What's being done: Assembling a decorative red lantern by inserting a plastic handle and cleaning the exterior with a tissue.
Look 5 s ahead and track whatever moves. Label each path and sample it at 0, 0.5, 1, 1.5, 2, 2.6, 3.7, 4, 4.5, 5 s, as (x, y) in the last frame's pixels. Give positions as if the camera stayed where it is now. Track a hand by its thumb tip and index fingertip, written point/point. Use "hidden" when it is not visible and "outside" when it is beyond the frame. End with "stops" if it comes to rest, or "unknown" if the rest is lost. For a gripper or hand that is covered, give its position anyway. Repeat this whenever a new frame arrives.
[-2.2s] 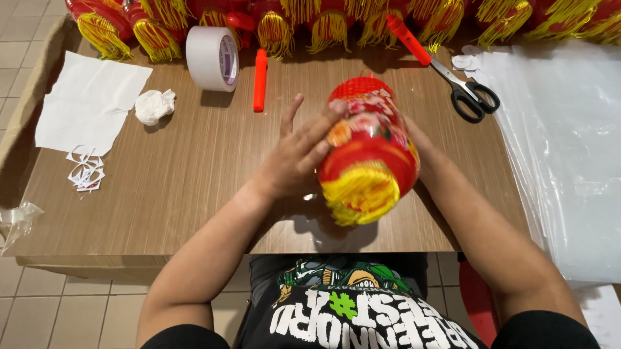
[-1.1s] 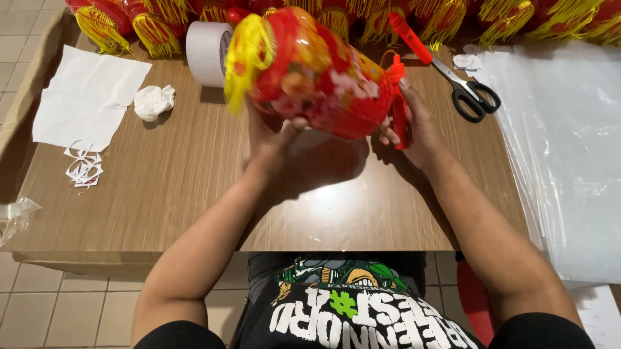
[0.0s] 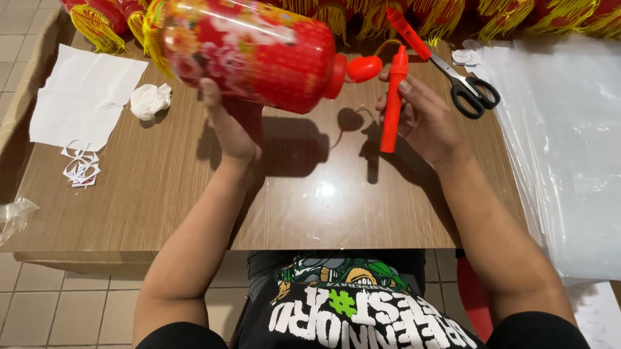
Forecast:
red floral lantern with yellow tassel: (247, 53) (342, 101) (346, 110) (342, 89) (309, 88) (305, 89) (297, 76) stops
red plastic handle tube: (393, 105) (399, 113) (398, 124) (395, 116) (385, 122) (399, 150) (380, 145) (371, 142) (363, 141) (358, 142)
small red handle cap: (400, 58) (394, 72) (382, 83) (385, 78) (374, 87) (362, 127) hidden hidden hidden hidden
left hand: (206, 80)/(196, 50) (332, 138)/(340, 122) (334, 141)/(330, 104) (314, 130)/(337, 98) (342, 147)/(343, 118) (347, 139)/(352, 119) (350, 168)/(359, 133) (350, 154)/(344, 130) (347, 148)/(341, 131) (349, 148)/(341, 131)
right hand: (405, 85)/(385, 76) (399, 87)/(383, 94) (387, 87)/(365, 85) (382, 93)/(376, 89) (370, 111)/(366, 94) (394, 147)/(366, 124) (377, 155)/(360, 139) (367, 155)/(365, 145) (362, 154)/(359, 140) (356, 155)/(347, 144)

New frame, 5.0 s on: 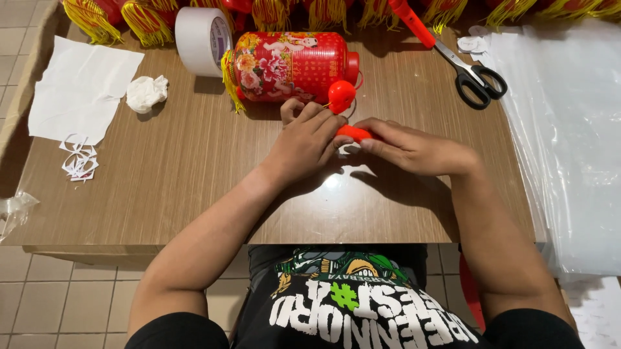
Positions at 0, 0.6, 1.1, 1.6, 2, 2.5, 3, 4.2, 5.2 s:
red plastic handle tube: (361, 135) (363, 133) (366, 134) (382, 112) (368, 128) (377, 117) (379, 113) (372, 101) (370, 96)
small blue and white battery: hidden hidden hidden (367, 111) (354, 110) (334, 107) hidden (251, 100) (251, 100)
left hand: (351, 140)/(344, 123) (351, 136)/(336, 127) (352, 135)/(336, 130) (357, 159)/(351, 138) (353, 150)/(358, 123) (321, 110)/(326, 100) (252, 93)/(247, 89) (325, 106)/(351, 118) (335, 117)/(347, 118)
right hand: (359, 148)/(350, 136) (355, 148)/(349, 128) (361, 147)/(357, 126) (379, 125)/(365, 106) (365, 140)/(352, 125) (372, 129)/(359, 108) (372, 121)/(361, 104) (342, 126)/(334, 119) (387, 86)/(397, 66)

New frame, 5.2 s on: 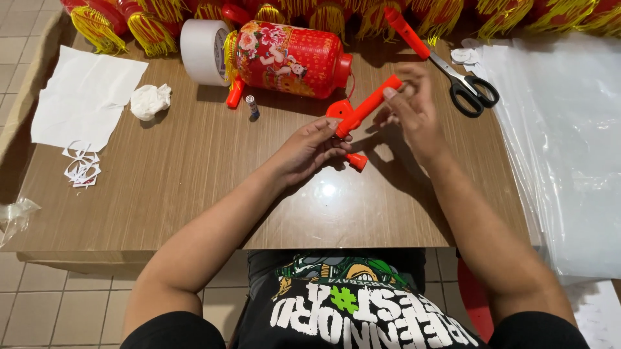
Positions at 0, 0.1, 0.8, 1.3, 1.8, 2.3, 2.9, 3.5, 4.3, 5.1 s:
red plastic handle tube: (370, 105) (371, 109) (370, 117) (382, 109) (411, 90) (398, 94) (399, 87) (381, 122) (374, 135) (373, 130)
small red handle cap: (357, 162) (357, 162) (357, 162) (357, 162) (357, 162) (357, 162) (357, 162) (341, 130) (338, 133) (332, 128)
small blue and white battery: hidden hidden hidden (339, 138) (235, 87) (245, 107) (246, 115) stops
left hand: (336, 125)/(348, 126) (336, 126)/(351, 130) (333, 118)/(351, 133) (333, 124)/(343, 133) (255, 94)/(242, 86) (252, 119)/(246, 103) (329, 144)/(328, 121) (349, 141)/(353, 124) (350, 138)/(354, 124) (347, 136)/(351, 119)
right hand: (386, 95)/(396, 76) (370, 108)/(368, 98) (350, 128)/(359, 125) (372, 110)/(376, 106) (406, 86)/(408, 92) (387, 92)/(399, 88) (391, 98)/(413, 97) (377, 132)/(374, 115) (374, 148)/(365, 126) (378, 138)/(378, 129)

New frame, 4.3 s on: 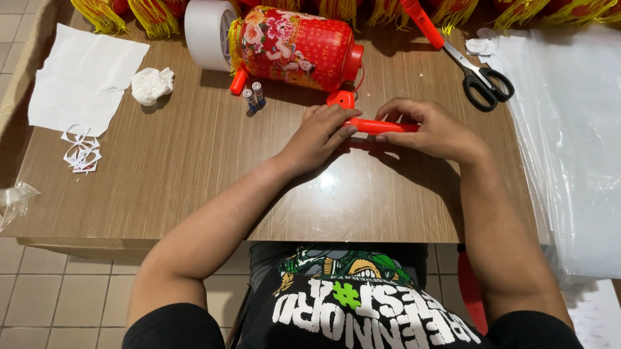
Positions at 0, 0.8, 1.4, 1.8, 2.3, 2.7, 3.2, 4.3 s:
red plastic handle tube: (382, 127) (381, 121) (380, 115) (382, 112) (380, 110) (379, 111) (378, 111) (381, 118)
small red handle cap: (347, 124) (342, 118) (338, 112) (336, 109) (335, 107) (336, 110) (336, 109) hidden
left hand: (357, 129)/(362, 115) (354, 127)/(358, 110) (349, 120)/(354, 103) (348, 118)/(352, 101) (345, 114)/(350, 97) (347, 116)/(352, 101) (346, 116)/(351, 98) (350, 121)/(354, 108)
right hand: (381, 140)/(373, 118) (387, 130)/(386, 120) (389, 121)/(386, 118) (387, 128)/(392, 102) (389, 116)/(385, 106) (396, 99)/(391, 115) (393, 104)/(394, 117) (393, 116)/(386, 117)

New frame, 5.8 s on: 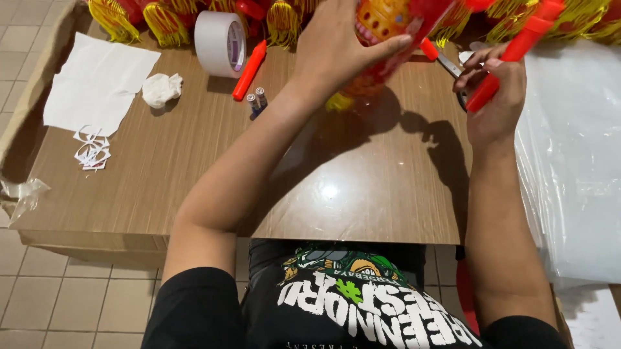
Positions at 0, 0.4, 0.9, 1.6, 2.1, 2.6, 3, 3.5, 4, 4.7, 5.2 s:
red floral lantern with yellow tassel: (388, 39) (339, 99) (327, 124) (287, 127) (294, 121) (304, 116) (320, 115) (328, 121) (350, 112) (353, 110) (357, 112)
red plastic handle tube: (506, 63) (410, 108) (412, 117) (396, 108) (405, 89) stops
small red handle cap: (549, 10) (410, 69) (392, 91) (367, 99) (373, 83) stops
crumpled white tissue: (162, 89) (162, 89) (162, 89) (170, 86) (160, 76) (222, 97) (242, 90) (331, 133) (381, 124) (386, 131) (343, 70)
left hand: (407, 43)/outside (334, 75)/(322, 83) (310, 92)/(284, 88) (169, 98)/(165, 83) (154, 72)/(149, 78) (204, 88)/(225, 84) (240, 92)/(248, 74) (320, 138)/(347, 126) (371, 128)/(388, 108) (377, 137)/(396, 111) (339, 76)/(351, 56)
right hand: (487, 62)/(483, 60) (396, 114)/(395, 113) (385, 132)/(406, 113) (368, 118)/(376, 95) (295, 163)/(302, 146) (306, 155)/(296, 130) (322, 126)/(339, 93) (333, 154)/(351, 91) (364, 150)/(386, 84) (364, 158)/(398, 82) (370, 154)/(391, 98)

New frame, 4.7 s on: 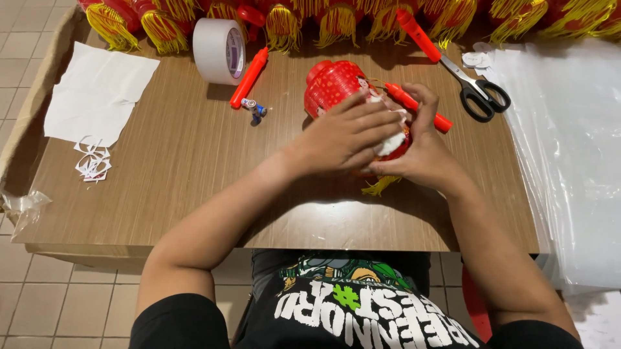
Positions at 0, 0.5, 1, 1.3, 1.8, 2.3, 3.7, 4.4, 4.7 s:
red floral lantern with yellow tassel: (357, 116) (361, 118) (361, 121) (365, 122) (363, 120) (354, 116) (346, 104) (352, 100) (349, 107)
crumpled white tissue: (391, 139) (347, 78) (349, 83) (349, 89) (343, 82) (365, 112) (362, 115) (374, 117) (349, 85)
left hand: (382, 145)/(401, 118) (342, 83)/(354, 63) (346, 90)/(355, 69) (347, 102)/(357, 76) (346, 95)/(353, 68) (362, 132)/(378, 103) (367, 129)/(383, 103) (380, 128)/(399, 103) (359, 95)/(374, 71)
right hand: (369, 167)/(403, 90) (375, 163)/(395, 105) (368, 173)/(389, 101) (364, 176)/(389, 100) (370, 173)/(389, 98) (372, 160)/(386, 94) (354, 149)/(382, 95) (345, 149)/(377, 97) (328, 160)/(364, 99)

